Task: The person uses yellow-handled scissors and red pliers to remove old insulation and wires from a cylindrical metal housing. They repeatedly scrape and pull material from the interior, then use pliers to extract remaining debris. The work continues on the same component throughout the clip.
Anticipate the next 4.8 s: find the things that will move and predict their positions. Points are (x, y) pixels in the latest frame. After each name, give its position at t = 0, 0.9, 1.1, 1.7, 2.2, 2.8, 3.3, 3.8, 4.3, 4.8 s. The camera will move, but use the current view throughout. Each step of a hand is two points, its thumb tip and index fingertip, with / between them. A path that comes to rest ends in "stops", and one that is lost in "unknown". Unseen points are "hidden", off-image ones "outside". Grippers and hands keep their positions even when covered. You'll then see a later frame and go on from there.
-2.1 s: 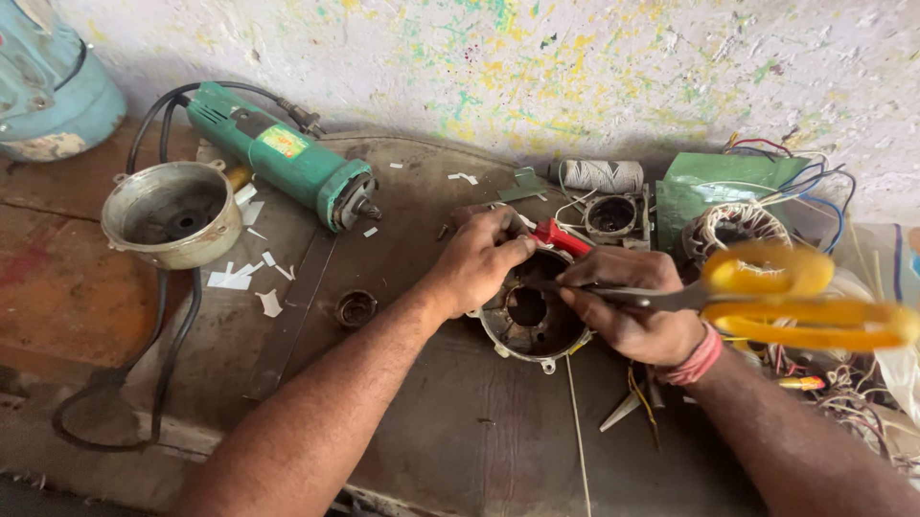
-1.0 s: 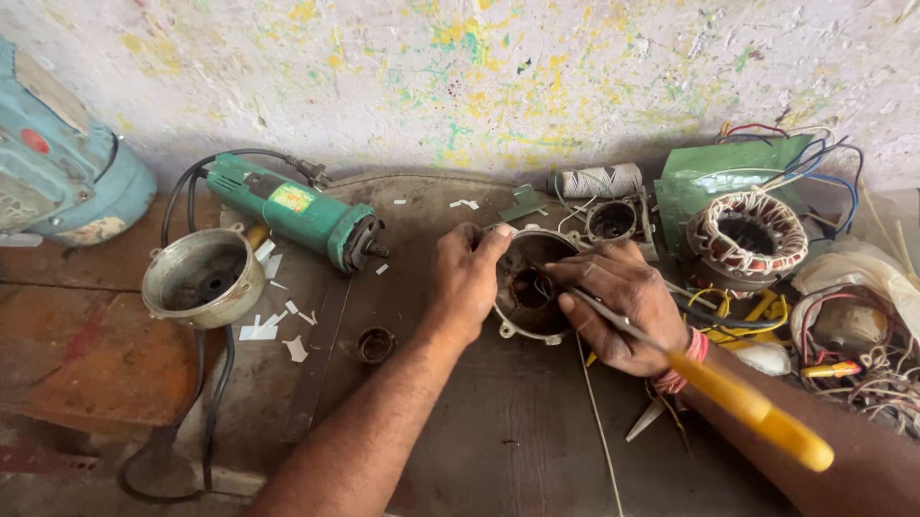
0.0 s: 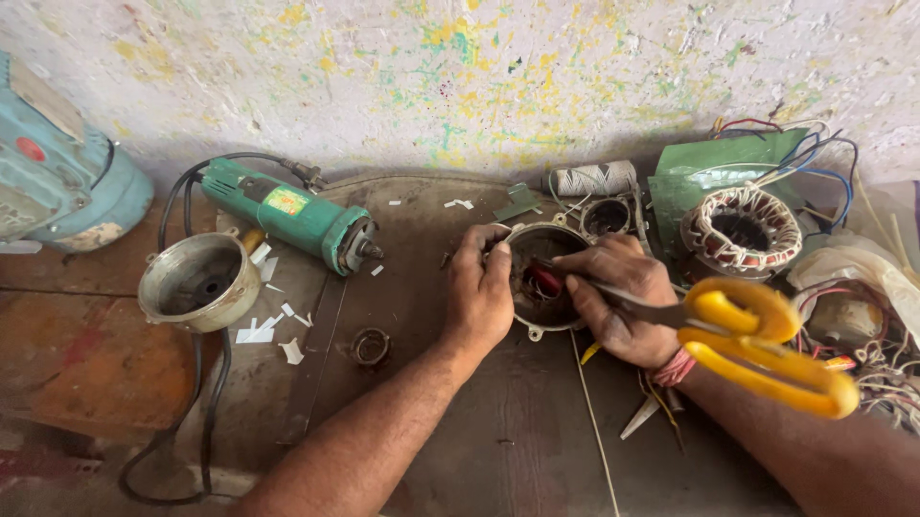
yellow-handled scissors: (697, 322) (693, 334) (675, 349) (689, 339) (678, 345) (696, 327) (702, 305) (688, 320) (694, 311) (732, 307)
right hand: (574, 284)/(563, 264) (566, 295)/(551, 274) (567, 293)/(551, 270) (567, 297)/(551, 280) (564, 294)/(555, 275) (571, 283)/(563, 258) (566, 289)/(551, 270) (563, 282)/(555, 257) (552, 297)/(539, 274) (588, 267)/(577, 250)

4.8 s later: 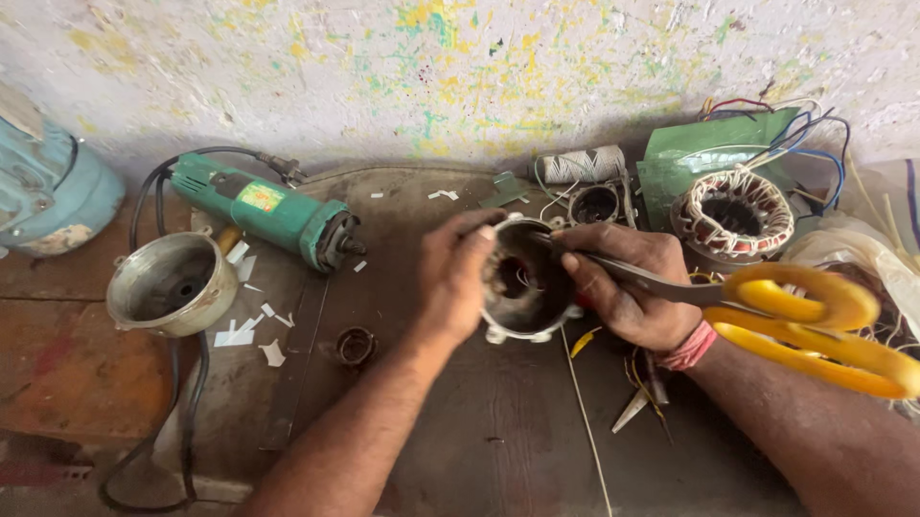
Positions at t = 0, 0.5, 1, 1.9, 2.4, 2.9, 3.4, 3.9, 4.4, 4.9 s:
yellow-handled scissors: (726, 299) (665, 319) (700, 292) (663, 307) (686, 284) (680, 276) (679, 281) (657, 295) (678, 288) (661, 284)
left hand: (486, 232)/(502, 220) (494, 238)/(520, 233) (494, 247)/(518, 239) stops
right hand: (577, 261)/(566, 243) (548, 286)/(539, 258) (566, 278)/(556, 263) (549, 276)/(540, 258) (562, 285)/(553, 269) (557, 281)/(547, 268) (558, 274)/(551, 259) (544, 303)/(533, 289) (555, 275)/(545, 261) (559, 281)/(554, 271)

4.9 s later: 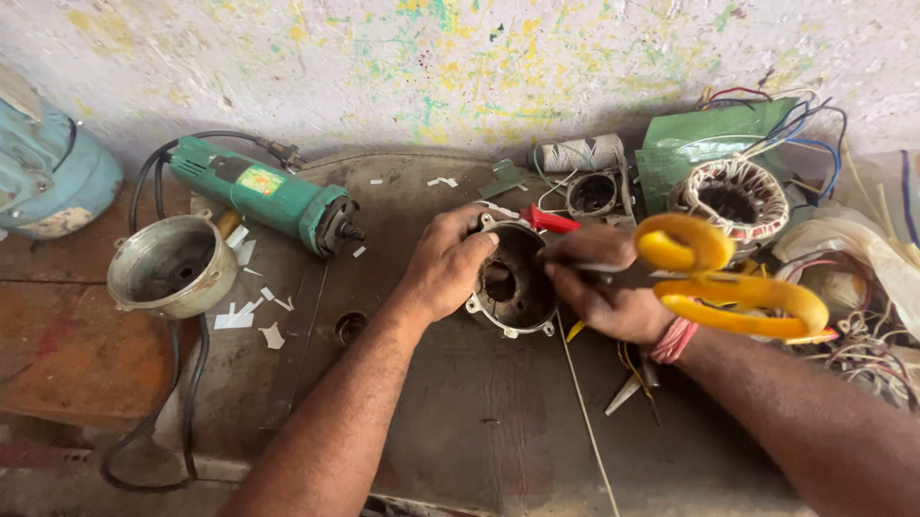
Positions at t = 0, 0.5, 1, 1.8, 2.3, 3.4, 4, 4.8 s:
yellow-handled scissors: (658, 273) (816, 210) (615, 310) (747, 312) (726, 325) (712, 374) (718, 333) (710, 363)
round metal housing with lugs: (515, 277) (508, 306) (508, 294) (509, 286) (508, 285) (507, 289) (507, 288) (509, 296)
left hand: (491, 237)/(513, 224) (545, 256)/(529, 239) (551, 219)/(541, 222) (553, 214)/(523, 230) (546, 217)/(517, 240) (552, 224)/(527, 222) (554, 223)/(528, 232) (557, 228)/(529, 234)
right hand: (558, 269)/(553, 259) (636, 213)/(617, 210) (661, 238)/(628, 205) (581, 283)/(592, 272) (571, 304)/(585, 293) (563, 344)/(563, 328) (582, 314)/(586, 301) (565, 334)/(572, 324)

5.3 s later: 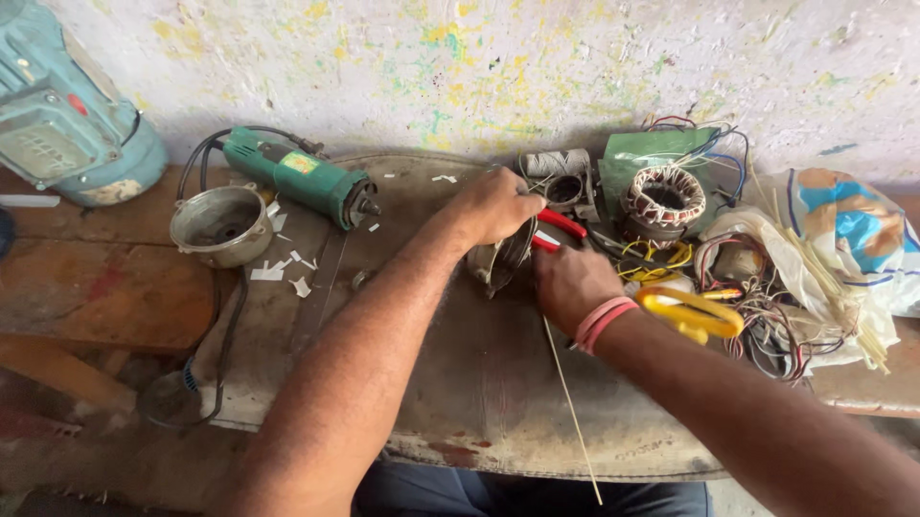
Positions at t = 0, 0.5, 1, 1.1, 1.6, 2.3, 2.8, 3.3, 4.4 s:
yellow-handled scissors: (651, 300) (652, 293) (658, 278) (651, 313) (663, 302) (654, 300) (650, 273) (672, 283) (661, 299)
round metal housing with lugs: (502, 254) (501, 249) (504, 250) (507, 244) (510, 254) (508, 236) (502, 243) (520, 241) (519, 243)
left hand: (540, 199)/(522, 202) (541, 196)/(522, 200) (538, 197)/(522, 204) (543, 194)/(524, 202) (524, 230)/(518, 202) (523, 211)/(506, 190) (513, 220)/(498, 194) (541, 225)/(524, 190) (533, 223)/(521, 192)

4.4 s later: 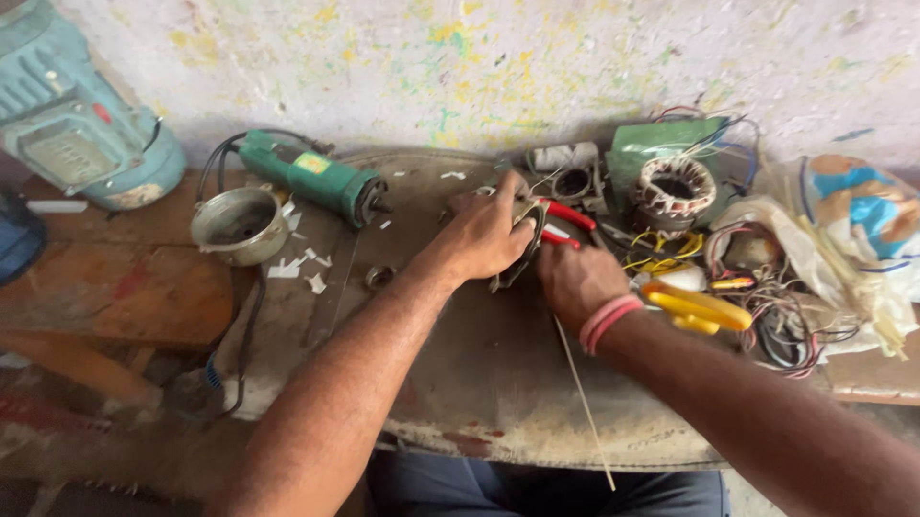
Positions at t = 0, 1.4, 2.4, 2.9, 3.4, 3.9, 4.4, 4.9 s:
yellow-handled scissors: (657, 294) (657, 297) (701, 309) (702, 307) (703, 304) (672, 273) (664, 284) (667, 284)
round metal housing with lugs: (516, 241) (514, 238) (526, 223) (509, 216) (502, 231) (524, 237) stops
left hand: (530, 222)/(517, 192) (523, 220)/(515, 187) (535, 243)/(531, 205) (509, 193)/(489, 168) (525, 217)/(487, 185) (554, 203)/(537, 196) stops
right hand: (547, 260)/(554, 264) (548, 261)/(551, 260) (597, 276)/(597, 261) (595, 269)/(601, 264) (597, 272)/(594, 259) (568, 255)/(572, 241) (560, 269)/(565, 260) (561, 265)/(568, 262)

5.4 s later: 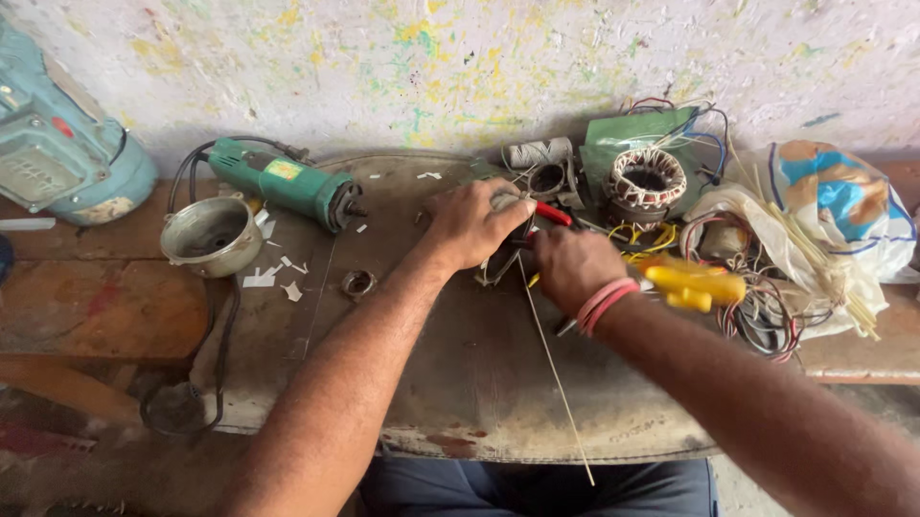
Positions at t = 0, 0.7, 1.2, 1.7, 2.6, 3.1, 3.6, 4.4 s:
yellow-handled scissors: (654, 273) (653, 271) (644, 299) (640, 303) (673, 278) (677, 266) (651, 281) (639, 252)
round metal housing with lugs: (502, 237) (505, 242) (502, 237) (502, 236) (483, 244) (472, 236) stops
left hand: (532, 206)/(519, 203) (525, 217)/(517, 200) (513, 210)/(508, 194) (520, 209)/(512, 195) (484, 214)/(487, 198) (466, 214)/(486, 190) (471, 215)/(487, 198) (483, 223)/(487, 194)
right hand: (542, 269)/(548, 262) (546, 264)/(552, 264) (533, 274)/(540, 276) (525, 282)/(535, 282) (584, 248)/(588, 222) (557, 219)/(599, 244) (549, 296)/(556, 275) (544, 253)/(536, 241)

